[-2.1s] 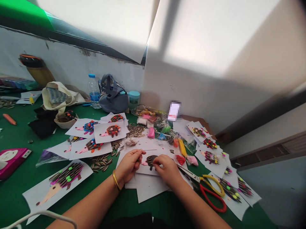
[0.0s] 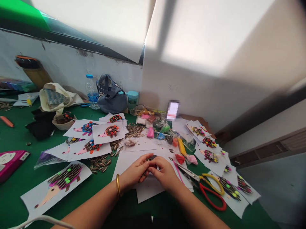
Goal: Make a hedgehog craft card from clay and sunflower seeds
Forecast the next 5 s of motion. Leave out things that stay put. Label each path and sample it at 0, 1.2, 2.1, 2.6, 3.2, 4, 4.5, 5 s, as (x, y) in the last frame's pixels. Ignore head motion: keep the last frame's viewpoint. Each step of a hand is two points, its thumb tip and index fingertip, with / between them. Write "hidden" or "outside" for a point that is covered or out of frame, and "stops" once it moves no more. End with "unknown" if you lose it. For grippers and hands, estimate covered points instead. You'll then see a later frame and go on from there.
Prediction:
handful of sunflower seeds: hidden hidden hidden hidden (136, 159) (139, 170) hidden hidden
left hand: (152, 161)/(154, 156) (142, 150)/(142, 152) (143, 151)/(142, 153) (143, 151)/(142, 153) (139, 147)/(142, 151) (144, 151)/(147, 165) (149, 155)/(145, 162) (143, 150)/(143, 153)
right hand: (149, 168)/(146, 169) (157, 155)/(155, 157) (154, 156)/(153, 158) (153, 156)/(152, 157) (154, 157)/(152, 157) (144, 164)/(143, 165) (149, 158)/(149, 160) (157, 153)/(156, 154)

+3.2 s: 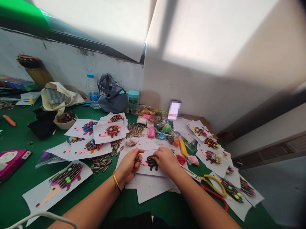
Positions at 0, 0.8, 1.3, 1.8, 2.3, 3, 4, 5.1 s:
handful of sunflower seeds: (137, 159) (140, 170) hidden hidden hidden hidden (140, 170) hidden
left hand: (140, 147)/(143, 151) (145, 151)/(148, 165) (149, 156)/(146, 162) (144, 150)/(143, 153) (145, 151)/(144, 154) (144, 166)/(144, 159) (145, 151)/(153, 164) (148, 154)/(148, 158)
right hand: (154, 157)/(153, 157) (144, 164)/(144, 166) (150, 159)/(150, 160) (158, 153)/(157, 154) (155, 154)/(153, 156) (155, 153)/(152, 157) (143, 169)/(141, 166) (161, 159)/(160, 160)

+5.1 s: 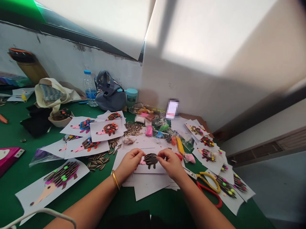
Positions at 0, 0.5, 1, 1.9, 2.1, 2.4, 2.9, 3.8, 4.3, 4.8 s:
left hand: (145, 152)/(145, 156) (142, 150)/(143, 154) (142, 150)/(143, 154) (140, 147)/(146, 153) (140, 147)/(146, 154) (142, 149)/(147, 156) (147, 154)/(145, 159) (143, 150)/(143, 153) stops
right hand: (158, 158)/(157, 158) (154, 158)/(152, 159) (153, 158)/(151, 159) (145, 163)/(141, 160) (141, 163)/(137, 160) (143, 163)/(138, 162) (148, 156)/(146, 153) (156, 157)/(153, 157) (154, 156)/(151, 157) (153, 157)/(150, 158)

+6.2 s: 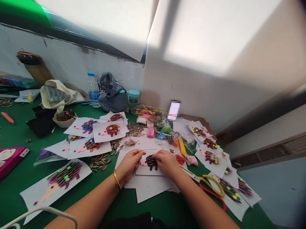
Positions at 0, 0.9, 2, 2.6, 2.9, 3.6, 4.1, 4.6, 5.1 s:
striped sunflower seed: hidden hidden hidden hidden hidden hidden (145, 157) (158, 156) (156, 163)
left hand: (146, 152)/(145, 154) (141, 149)/(149, 164) (144, 153)/(146, 155) (144, 153)/(146, 155) (144, 153)/(146, 155) (140, 149)/(143, 152) (137, 148)/(145, 149) (137, 148)/(140, 152) (138, 149)/(140, 152)
right hand: (156, 158)/(151, 158) (142, 164)/(140, 162) (158, 163)/(154, 163) (157, 162)/(155, 163) (156, 162)/(154, 164) (158, 159)/(156, 160) (148, 157)/(145, 155) (161, 157)/(157, 157) (158, 163)/(156, 165)

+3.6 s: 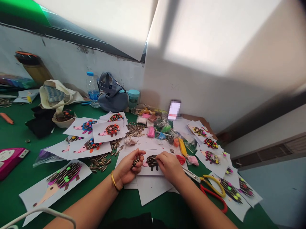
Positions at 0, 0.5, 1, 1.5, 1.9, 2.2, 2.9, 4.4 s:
striped sunflower seed: hidden (145, 157) (158, 156) (156, 163) (155, 164) (155, 164) hidden hidden
left hand: (140, 149)/(144, 152) (137, 148)/(145, 150) (137, 148)/(140, 152) (138, 149)/(140, 153) (138, 149)/(140, 153) (138, 149)/(140, 153) (140, 148)/(151, 152) (145, 171)/(143, 159)
right hand: (158, 159)/(156, 160) (148, 157)/(145, 155) (161, 157)/(157, 157) (158, 164)/(156, 165) (158, 163)/(155, 166) (157, 163)/(156, 166) (145, 161)/(142, 160) (160, 155)/(157, 156)

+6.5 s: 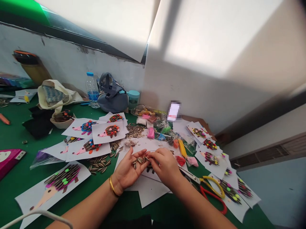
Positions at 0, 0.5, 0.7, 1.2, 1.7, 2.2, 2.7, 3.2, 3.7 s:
handful of sunflower seeds: (139, 162) (136, 160) hidden hidden hidden (134, 162) (139, 164) (142, 167) hidden
striped sunflower seed: (146, 157) (155, 153) (159, 158) (156, 159) (155, 160) (154, 160) hidden hidden hidden
striped sunflower seed: hidden hidden hidden hidden hidden hidden hidden (146, 161) (150, 166)
left hand: (134, 148)/(145, 150) (136, 147)/(143, 149) (140, 149)/(141, 151) (141, 150)/(142, 153) (141, 150)/(142, 152) (138, 149)/(141, 151) (135, 146)/(147, 149) (144, 151)/(153, 156) (151, 160)/(149, 167)
right hand: (152, 159)/(148, 156) (158, 155)/(154, 154) (162, 158)/(159, 158) (159, 159)/(156, 160) (157, 159)/(155, 160) (158, 159)/(155, 159) (148, 162)/(146, 159) (150, 162)/(147, 162) (151, 169)/(147, 162)

